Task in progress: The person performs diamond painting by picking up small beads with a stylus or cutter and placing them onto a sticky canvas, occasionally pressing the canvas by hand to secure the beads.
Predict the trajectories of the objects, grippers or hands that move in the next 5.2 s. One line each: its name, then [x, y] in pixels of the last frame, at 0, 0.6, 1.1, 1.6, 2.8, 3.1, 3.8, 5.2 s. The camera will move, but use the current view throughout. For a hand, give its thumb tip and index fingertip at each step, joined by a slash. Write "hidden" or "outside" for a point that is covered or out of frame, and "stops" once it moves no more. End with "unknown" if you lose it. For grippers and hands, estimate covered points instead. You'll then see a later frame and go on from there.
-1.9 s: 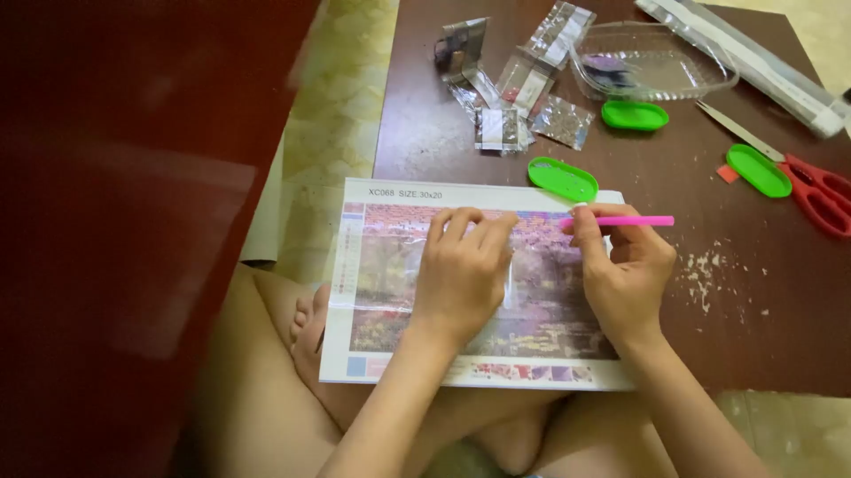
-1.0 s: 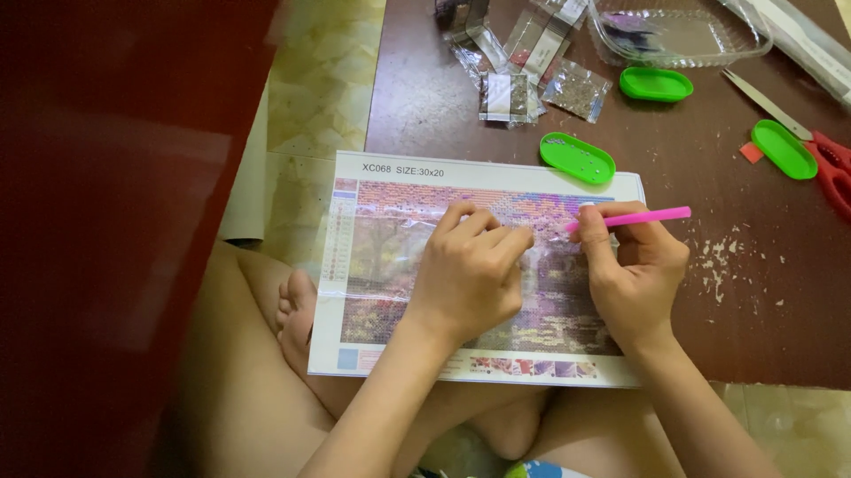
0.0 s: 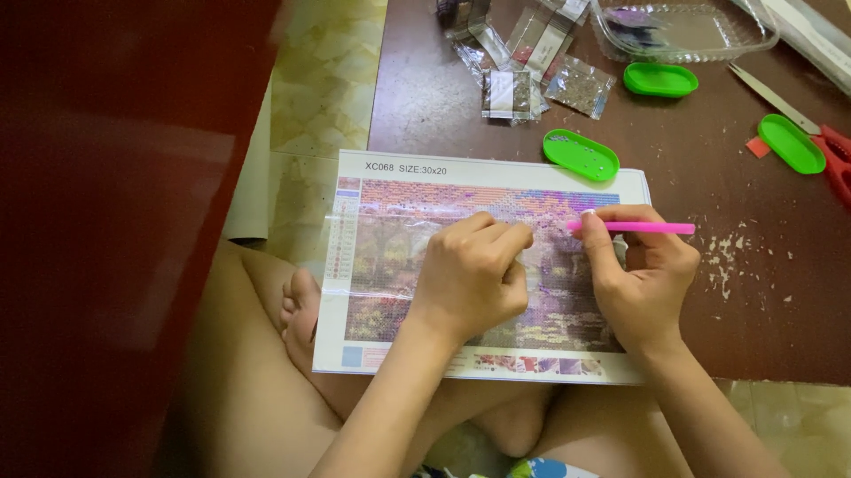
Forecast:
pink diamond painting stylus: [632, 227] [615, 229] [601, 233] [608, 231] [586, 233] [586, 234] [601, 222] [563, 240]
left hand: [503, 261]/[516, 252] [495, 259]/[519, 255] [496, 259]/[516, 254] [495, 260]/[517, 254] [496, 257]/[517, 252] [498, 258]/[515, 254] [500, 258]/[515, 255] [481, 233]/[495, 229]
right hand: [589, 224]/[591, 217] [572, 226]/[571, 230] [557, 233]/[559, 232] [563, 227]/[564, 231] [547, 234]/[547, 231] [547, 234]/[547, 230] [559, 223]/[557, 224] [525, 224]/[526, 231]

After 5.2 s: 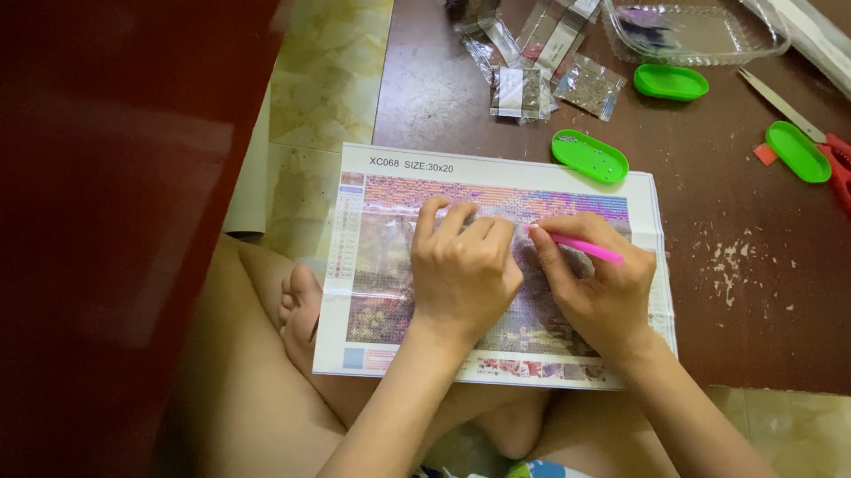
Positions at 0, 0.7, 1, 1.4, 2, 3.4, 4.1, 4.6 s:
pink diamond painting stylus: [576, 244] [576, 238] [574, 235] [573, 236] [584, 225] [629, 217] [638, 229] [629, 230]
right hand: [537, 227]/[537, 234] [538, 224]/[536, 232] [540, 221]/[536, 229] [538, 225]/[535, 230] [544, 220]/[539, 221] [586, 207]/[582, 209] [596, 219]/[592, 228] [588, 222]/[585, 230]

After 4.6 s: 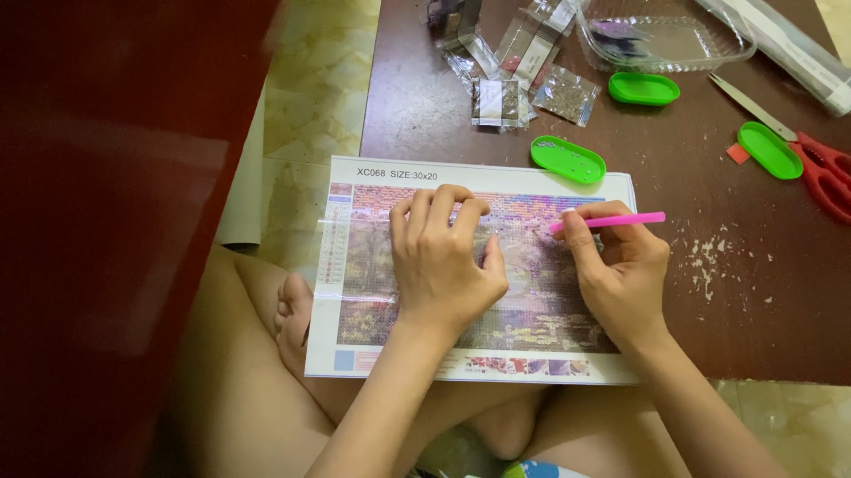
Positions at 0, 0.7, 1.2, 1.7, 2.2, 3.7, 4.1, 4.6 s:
pink diamond painting stylus: [608, 222] [584, 238] [579, 240] [574, 243] [573, 242] [591, 218] stops
left hand: [488, 242]/[485, 214] [485, 240]/[479, 226] [486, 240]/[474, 257] [486, 241]/[474, 260] [486, 240]/[474, 260] [485, 236]/[477, 254] stops
right hand: [568, 216]/[566, 224] [544, 238]/[545, 237] [537, 236]/[537, 238] [536, 238]/[533, 236] [533, 239]/[530, 236] [553, 217]/[550, 225] stops

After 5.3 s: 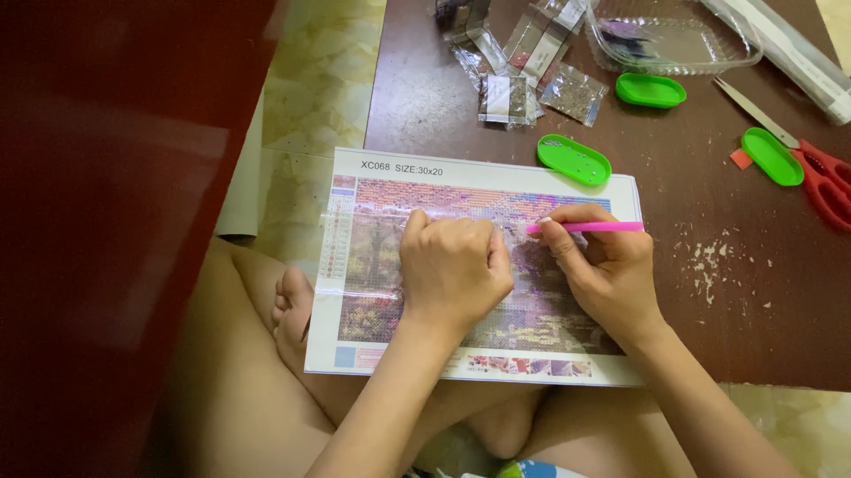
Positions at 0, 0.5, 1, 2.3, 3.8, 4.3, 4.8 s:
pink diamond painting stylus: [585, 227] [585, 228] [588, 227] [644, 240] [620, 215] stops
left hand: [492, 236]/[484, 251] [492, 237]/[485, 252] [494, 236]/[484, 252] [488, 249]/[484, 252] [515, 244]/[486, 252] stops
right hand: [544, 224]/[541, 225] [547, 225]/[542, 226] [551, 224]/[546, 223] [607, 200]/[576, 191] [573, 206]/[567, 221] stops

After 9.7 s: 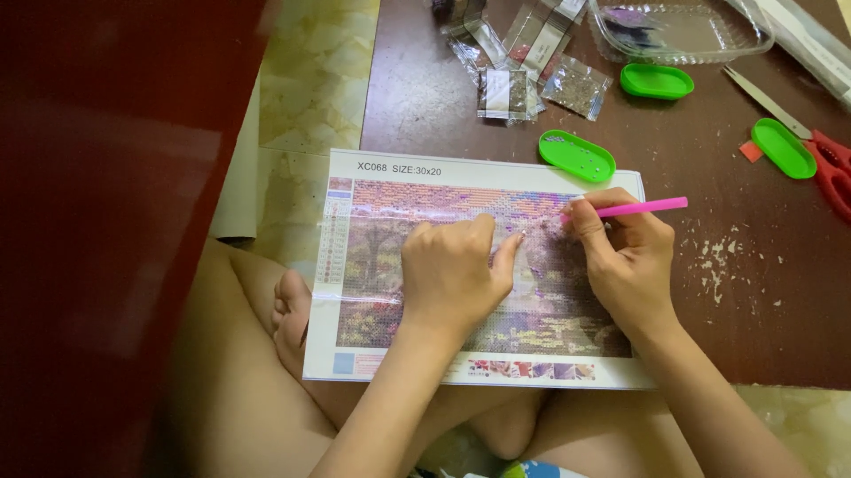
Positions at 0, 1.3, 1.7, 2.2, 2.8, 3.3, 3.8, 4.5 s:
pink diamond painting stylus: [625, 208] [617, 212] [616, 213] [622, 212] [676, 208] [701, 222] [705, 224] [657, 227]
left hand: [512, 242]/[483, 249] [513, 244]/[482, 250] [512, 243]/[481, 251] [510, 241]/[481, 248] [507, 231]/[488, 235] [521, 239]/[543, 219] [515, 242]/[545, 218] [508, 231]/[515, 198]
right hand: [572, 200]/[563, 212] [568, 205]/[560, 214] [568, 206]/[560, 217] [571, 204]/[563, 215] [621, 192]/[612, 196] [656, 207]/[642, 210] [653, 206]/[642, 205] [603, 209]/[603, 219]

